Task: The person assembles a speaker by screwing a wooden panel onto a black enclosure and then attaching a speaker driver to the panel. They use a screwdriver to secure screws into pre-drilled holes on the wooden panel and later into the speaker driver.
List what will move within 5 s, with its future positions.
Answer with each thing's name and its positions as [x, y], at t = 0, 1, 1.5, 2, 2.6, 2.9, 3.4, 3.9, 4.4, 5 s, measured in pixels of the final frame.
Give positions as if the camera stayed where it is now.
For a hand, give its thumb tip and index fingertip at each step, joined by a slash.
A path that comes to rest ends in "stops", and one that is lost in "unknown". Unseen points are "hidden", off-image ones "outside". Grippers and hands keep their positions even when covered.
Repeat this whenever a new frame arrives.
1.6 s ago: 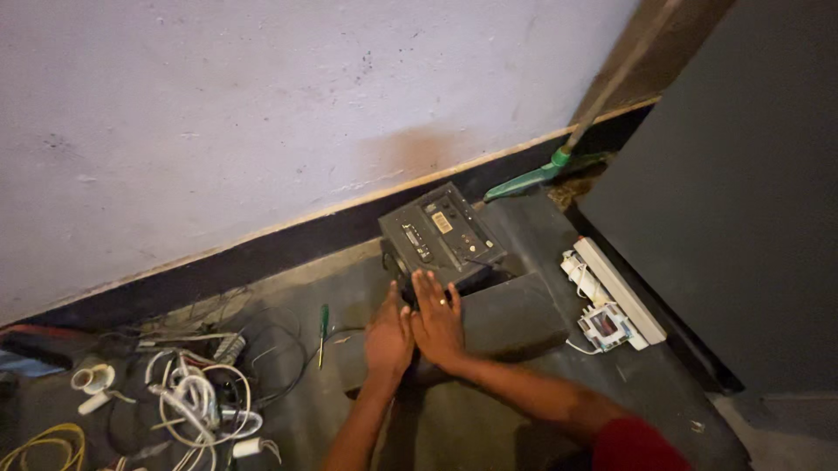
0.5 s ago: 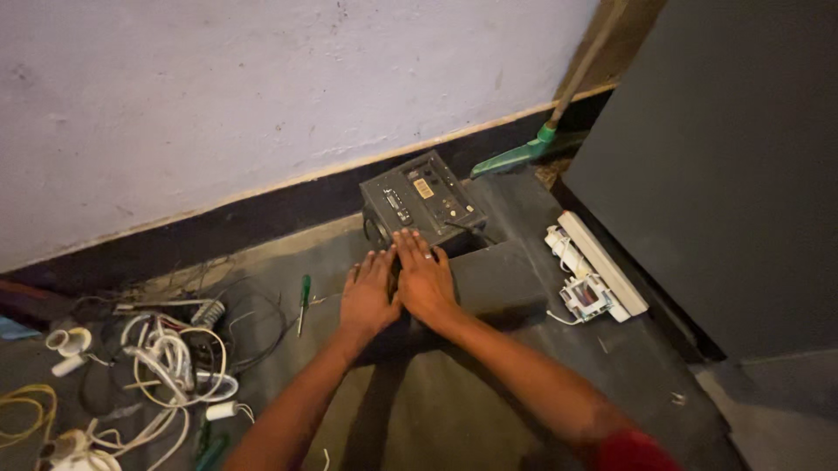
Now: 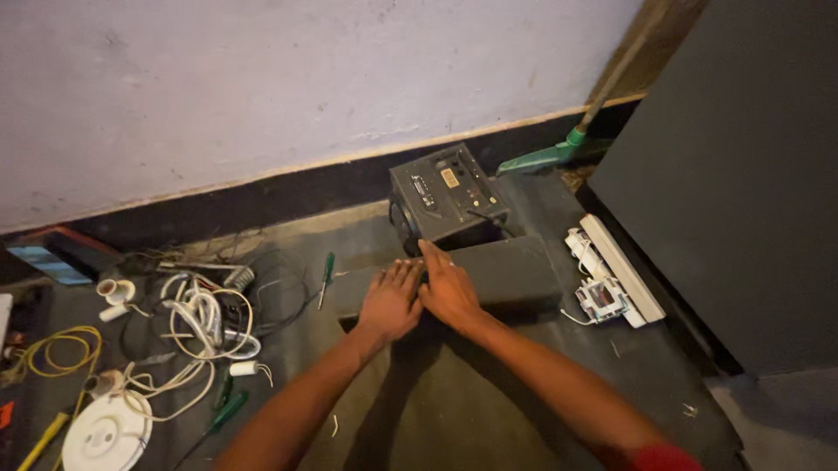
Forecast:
left hand: [420, 296]/[416, 260] [412, 302]/[412, 267] [424, 282]/[424, 258] [430, 282]/[434, 262] [405, 274]/[404, 259] [390, 263]/[394, 248] [415, 290]/[424, 256] [426, 298]/[414, 251] [413, 283]/[402, 256] [414, 291]/[406, 266]
right hand: [425, 287]/[425, 240] [419, 297]/[427, 262] [422, 289]/[429, 264] [430, 290]/[437, 269] [407, 276]/[414, 264] [395, 253]/[403, 246] [422, 270]/[432, 253] [424, 273]/[421, 256] [411, 279]/[412, 253] [410, 280]/[407, 259]

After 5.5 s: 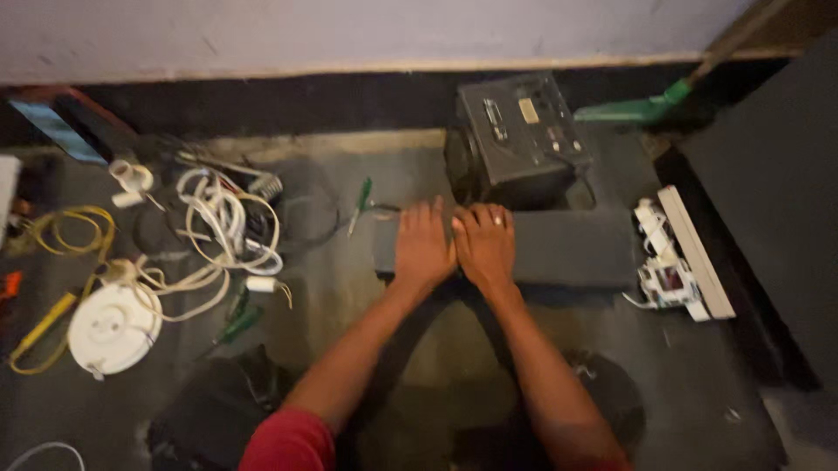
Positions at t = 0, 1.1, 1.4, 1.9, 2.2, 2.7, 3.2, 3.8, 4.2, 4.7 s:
long black speaker box with wooden panel: [504, 250] [504, 244] [484, 283] [483, 279] [481, 274] [484, 260] [491, 283] stops
green-handled screwdriver: [360, 205] [360, 205] [360, 205] [360, 205] [360, 205] [360, 205] [360, 205] [372, 197] [379, 192] [371, 185]
left hand: [456, 234]/[444, 207] [436, 256]/[434, 246] [414, 262]/[414, 239] [423, 256]/[414, 221] [420, 252]/[408, 231] [408, 248]/[406, 231] [401, 243]/[397, 226] [370, 196]/[369, 181] [381, 205]/[374, 195] [374, 190]/[369, 185]
right hand: [454, 223]/[458, 208] [441, 254]/[442, 251] [437, 261]/[442, 244] [434, 268]/[438, 243] [436, 271]/[434, 247] [434, 260]/[429, 239] [414, 254]/[412, 234] [385, 201]/[384, 187] [382, 207]/[382, 202] [379, 205]/[379, 189]

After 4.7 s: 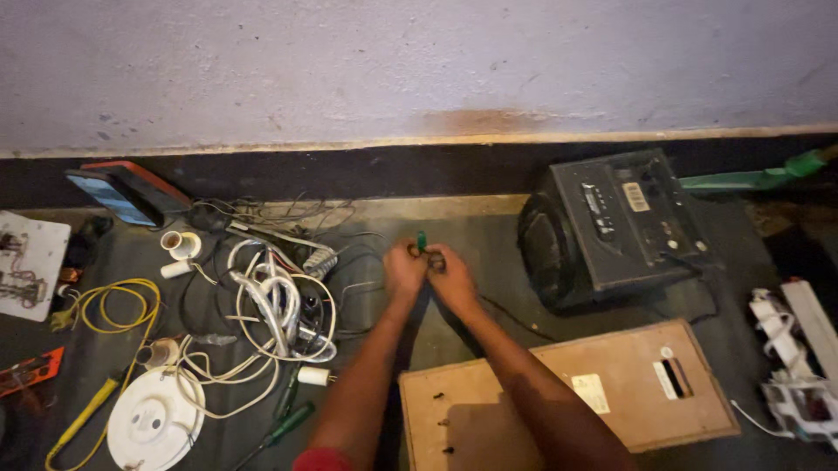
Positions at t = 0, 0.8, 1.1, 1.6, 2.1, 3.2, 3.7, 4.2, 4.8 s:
long black speaker box with wooden panel: [566, 403] [566, 403] [566, 403] [566, 403] [564, 365] [559, 379] stops
green-handled screwdriver: [422, 249] [527, 415] outside outside outside [689, 425] [686, 413] [696, 425] [699, 423]
left hand: [423, 250]/[416, 242] [467, 311]/[456, 289] [499, 388]/[487, 366] [505, 432]/[497, 398] [411, 382]/[411, 372] [538, 370]/[542, 341] [544, 375]/[551, 353] [545, 374]/[555, 353] [544, 377]/[563, 354]
right hand: [429, 268]/[429, 248] [466, 331]/[468, 301] [498, 398]/[500, 375] [508, 439]/[517, 416] [508, 440]/[520, 420] [599, 336]/[612, 313] [602, 337]/[615, 312] [599, 339]/[612, 312] [606, 337]/[620, 313]

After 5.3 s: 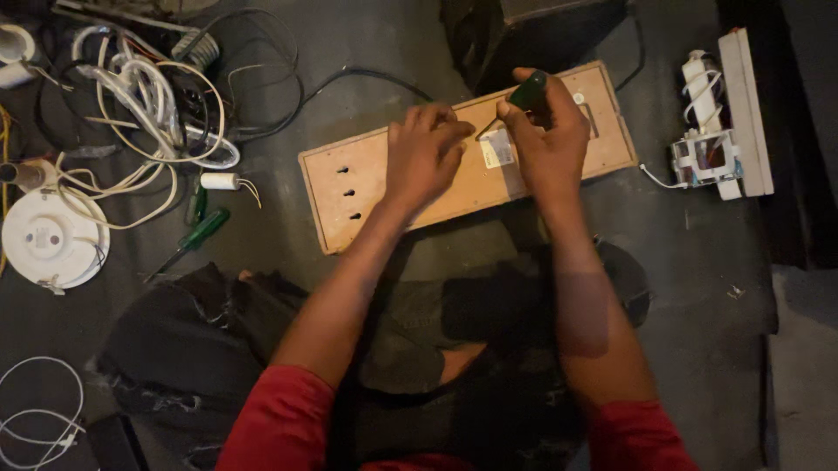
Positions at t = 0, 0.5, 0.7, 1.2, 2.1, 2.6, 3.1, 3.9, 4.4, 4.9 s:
long black speaker box with wooden panel: [467, 158] [467, 158] [467, 158] [467, 158] [478, 146] [480, 137] [476, 151] [476, 147] [468, 133] [474, 127]
green-handled screwdriver: [513, 103] [510, 103] [508, 105] [511, 104] [517, 97] [541, 93] [501, 89] [475, 114] [479, 100] [511, 86]
left hand: [460, 148]/[469, 130] [471, 146]/[473, 132] [469, 145]/[473, 128] [473, 168]/[474, 124] [464, 215]/[485, 123] [460, 201]/[502, 133] [468, 158]/[470, 121] [431, 106]/[427, 103] [436, 78]/[437, 73] [453, 129]/[462, 116]
right hand: [500, 106]/[516, 75] [498, 108]/[515, 75] [496, 107]/[511, 75] [500, 105]/[513, 73] [505, 99]/[518, 69] [527, 90]/[537, 64] [497, 108]/[503, 85] [477, 123]/[489, 116] [476, 109]/[488, 98] [500, 89]/[502, 89]

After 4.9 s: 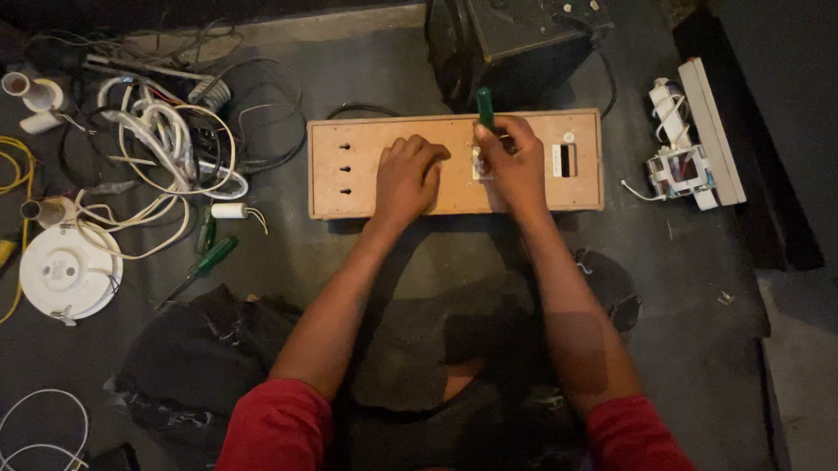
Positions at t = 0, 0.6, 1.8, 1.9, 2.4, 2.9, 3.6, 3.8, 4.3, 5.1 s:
green-handled screwdriver: [486, 127] [487, 136] [482, 141] [480, 138] [481, 138] [481, 138] [476, 143] [477, 142] [530, 127] [512, 131]
left hand: [438, 166]/[445, 154] [443, 169]/[447, 155] [451, 201]/[442, 184] [452, 203]/[441, 187] [451, 202]/[433, 189] [453, 202]/[443, 184] [455, 204]/[444, 182] [454, 204]/[444, 182] [445, 188]/[444, 176] [449, 185]/[448, 176]
right hand: [477, 130]/[479, 130] [478, 131]/[477, 131] [475, 134]/[475, 126] [475, 135]/[474, 126] [476, 134]/[474, 125] [475, 134]/[473, 125] [470, 137]/[468, 128] [472, 136]/[469, 128] [532, 113]/[528, 111] [510, 123]/[505, 121]

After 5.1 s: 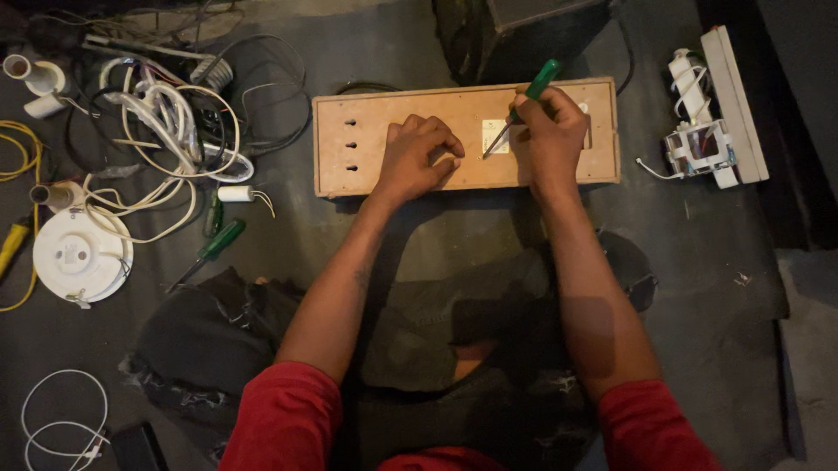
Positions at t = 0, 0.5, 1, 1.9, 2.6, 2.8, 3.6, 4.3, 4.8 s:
green-handled screwdriver: [521, 107] [499, 119] [484, 125] [483, 126] [470, 137] [474, 132] [477, 141] [483, 153] [472, 159]
left hand: [456, 165]/[455, 156] [459, 165]/[458, 155] [458, 163]/[458, 151] [457, 162]/[458, 151] [462, 186]/[467, 163] stops
right hand: [520, 99]/[514, 97] [497, 110]/[495, 96] [480, 121]/[480, 102] [477, 124]/[476, 103] [469, 146]/[462, 124] [466, 144]/[467, 107] [465, 154]/[479, 116] [460, 160]/[477, 130] [487, 167]/[473, 137]

